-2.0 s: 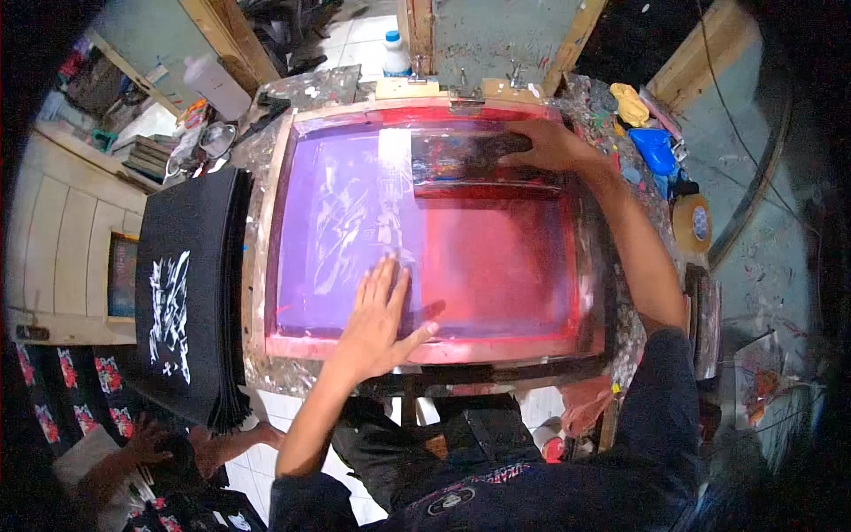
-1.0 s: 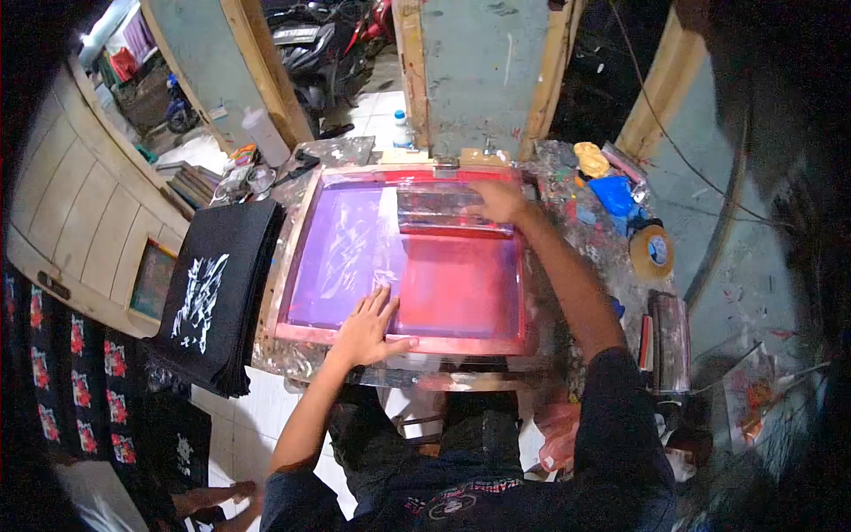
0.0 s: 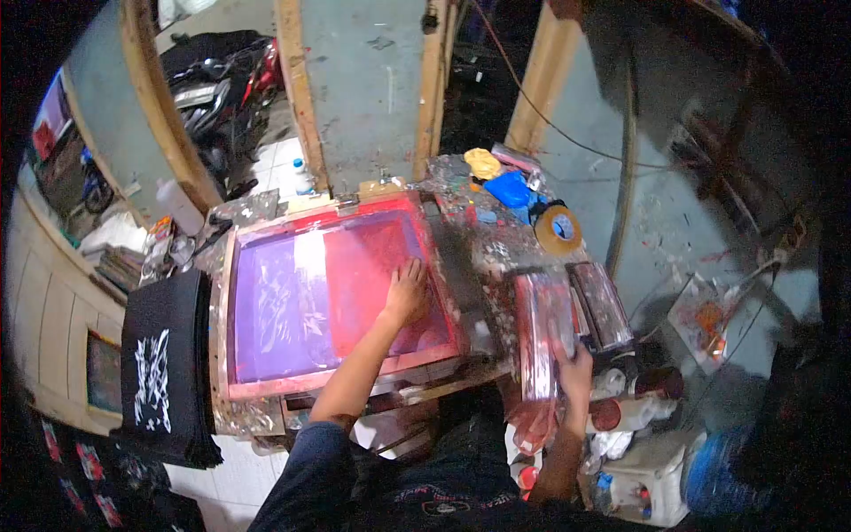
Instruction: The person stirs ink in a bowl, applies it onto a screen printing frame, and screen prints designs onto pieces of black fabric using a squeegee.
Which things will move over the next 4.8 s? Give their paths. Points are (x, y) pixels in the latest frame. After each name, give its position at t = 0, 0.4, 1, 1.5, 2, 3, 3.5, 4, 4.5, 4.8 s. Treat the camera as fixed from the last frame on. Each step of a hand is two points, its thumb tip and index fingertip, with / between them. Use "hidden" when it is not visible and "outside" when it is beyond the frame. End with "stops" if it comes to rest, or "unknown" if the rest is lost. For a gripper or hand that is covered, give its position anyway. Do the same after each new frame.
ink-stained squeegee: (547, 332) (586, 295) (606, 298) (613, 311) stops
metal stirring spoon: hidden hidden hidden hidden (561, 511) (535, 514) (529, 510) hidden hidden hidden
left hand: (428, 293)/(422, 265) (399, 305)/(386, 272) (358, 402)/(345, 376) outside (443, 446)/(447, 431) (383, 433)/(374, 425) (352, 421)/(358, 411) (369, 423)/(373, 416) (376, 433)/(384, 426) (391, 432)/(385, 429)
right hand: (556, 344)/(564, 343) (598, 303)/(606, 305) (620, 299)/(630, 304) (632, 314)/(651, 312) (513, 490)/(513, 490) (544, 519)/(536, 513) (542, 512)/(528, 506) (542, 512)/(533, 501) (544, 510)/(536, 502) (545, 518)/(539, 512)

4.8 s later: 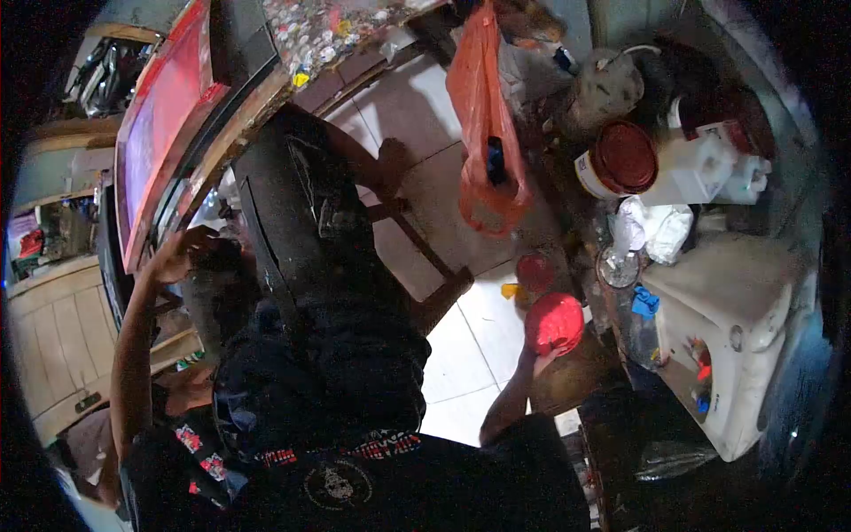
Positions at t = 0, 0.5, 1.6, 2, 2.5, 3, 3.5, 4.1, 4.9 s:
bowl of red ink: (555, 325) (532, 331) (109, 264) (100, 254) (97, 240) (106, 233) (100, 225) (96, 229) (91, 227)
metal stirring spoon: hidden (549, 360) (108, 271) (99, 238) (94, 242) (90, 227) (72, 214) (80, 219) (60, 229)
left hand: (193, 237)/(211, 235) (276, 272)/(291, 263) (115, 285)/(115, 250) (104, 281)/(109, 244) (105, 272)/(109, 238) (114, 268)/(117, 231) (107, 260)/(111, 222) (104, 255)/(106, 221) (99, 254)/(100, 218)
right hand: (565, 350)/(564, 335) (566, 365)/(552, 343) (84, 278)/(93, 260) (76, 236)/(81, 216) (75, 244)/(79, 237) (74, 226)/(75, 216) (67, 205)/(70, 195) (70, 213)/(73, 206) (58, 209)/(56, 202)

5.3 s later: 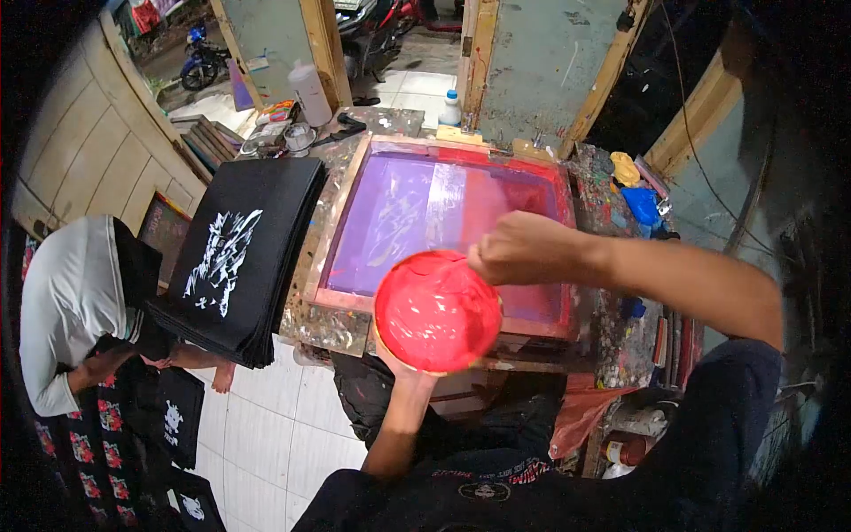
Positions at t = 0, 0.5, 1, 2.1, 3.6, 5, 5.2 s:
bowl of red ink: (437, 313) (441, 284) (435, 292) (439, 293) (436, 288) (431, 288) (423, 293)
metal stirring spoon: (467, 265) (450, 288) (444, 294) (445, 270) (453, 296) (445, 271) (437, 297)
left hand: (374, 314)/(406, 283) (378, 303)/(400, 270) (373, 310)/(395, 277) (373, 306)/(399, 275) (375, 299)/(404, 267) (397, 314)/(400, 278) (374, 313)/(401, 280)
right hand: (498, 263)/(500, 255) (477, 299)/(480, 290) (472, 298)/(470, 291) (474, 273)/(472, 273) (482, 289)/(482, 287) (456, 291)/(472, 271) (442, 285)/(456, 255)

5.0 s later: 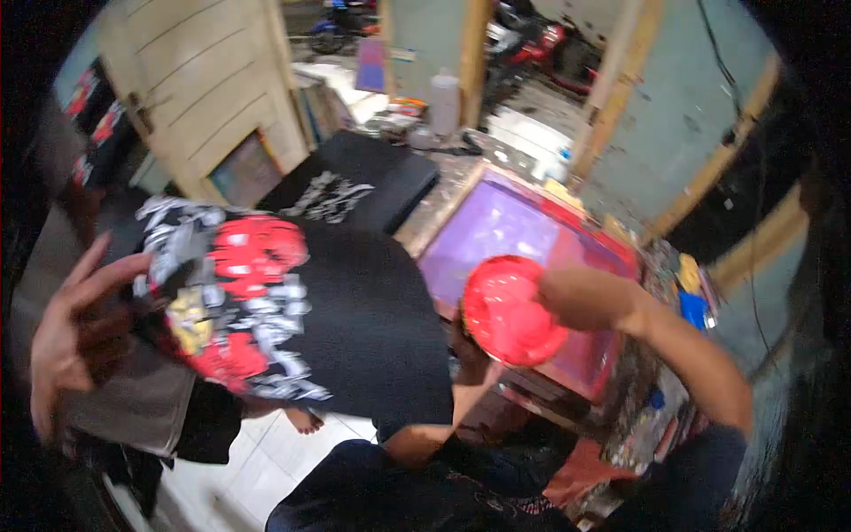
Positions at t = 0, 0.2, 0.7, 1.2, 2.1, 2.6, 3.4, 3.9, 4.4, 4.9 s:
bowl of red ink: (516, 311) (505, 314) (490, 314) (497, 323) (535, 342) (534, 340) (535, 343) (529, 320) (533, 316) (518, 302)
metal stirring spoon: (537, 301) (536, 316) (526, 320) (537, 330) (577, 352) (554, 338) (546, 291) (577, 317) (573, 293) (568, 308)
left hand: (482, 322)/(491, 294) (458, 314)/(488, 297) (451, 316)/(484, 300) (461, 326)/(491, 310) (480, 322)/(515, 309) (479, 323)/(512, 309) (484, 313)/(520, 300) (471, 305)/(507, 286) (475, 304)/(504, 285) (462, 304)/(487, 282)
right hand: (540, 320)/(558, 309) (545, 307)/(562, 288) (559, 420)/(545, 442) (606, 447)/(588, 459) (596, 360)/(602, 357) (577, 354)/(581, 351) (571, 282)/(578, 275) (603, 344)/(604, 335) (587, 299)/(591, 294) (592, 339)/(597, 335)

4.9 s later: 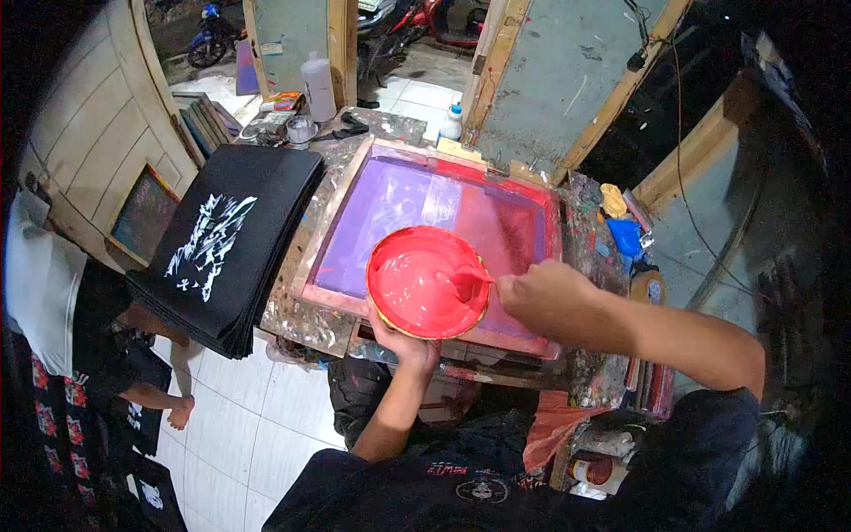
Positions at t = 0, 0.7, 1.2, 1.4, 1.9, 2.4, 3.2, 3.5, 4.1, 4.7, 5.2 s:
bowl of red ink: (427, 282) (441, 284) (451, 300) (448, 301) (443, 301) (444, 308) (433, 297) (434, 304) (429, 302) stops
metal stirring spoon: (481, 278) (455, 285) (425, 249) (431, 251) (444, 257) (456, 262) (446, 295) (454, 285) (451, 305) (467, 267) (488, 280)
left hand: (366, 301)/(388, 269) (381, 303)/(404, 267) (381, 300)/(411, 271) (382, 302)/(409, 274) (377, 298)/(406, 273) (376, 303)/(405, 275) (364, 302)/(399, 270) stops
right hand: (517, 306)/(522, 299) (479, 285)/(492, 284) (453, 260)/(457, 249) (438, 306)/(441, 296) (506, 329)/(501, 313) (477, 256)/(471, 241) (477, 303)/(480, 297) (473, 287)/(475, 285) (476, 310)/(479, 309) (496, 281)/(506, 277) (518, 297)/(517, 288)

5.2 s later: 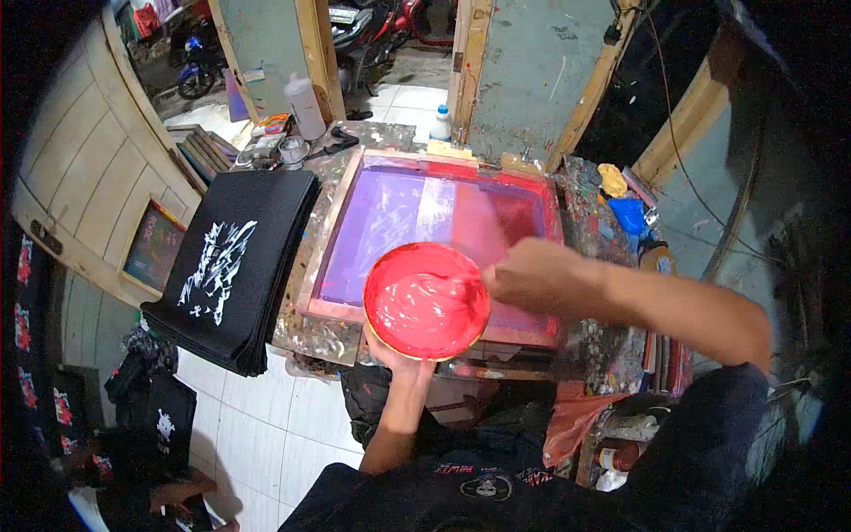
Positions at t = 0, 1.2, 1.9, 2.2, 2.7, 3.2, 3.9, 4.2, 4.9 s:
bowl of red ink: (425, 301) (437, 297) (433, 303) (403, 314) (383, 276) (400, 264) (427, 292) (452, 308) (439, 231)
metal stirring spoon: (476, 277) (453, 260) (475, 297) (465, 299) (435, 282) (449, 272) (485, 292) (516, 306) (486, 201)
left hand: (364, 313)/(390, 281) (372, 310)/(400, 276) (368, 315)/(395, 281) (348, 330)/(375, 300) (347, 278)/(371, 260) (358, 262)/(381, 246) (374, 296)/(405, 273) (394, 307)/(430, 283) (382, 224)/(410, 202)
right hand: (509, 291)/(507, 282) (476, 270)/(480, 261) (498, 305)/(497, 296) (582, 414)/(568, 421) (547, 401)/(538, 409) (551, 409)/(543, 418) (522, 438)/(515, 449) (569, 364)/(569, 371) (505, 203)/(520, 209)

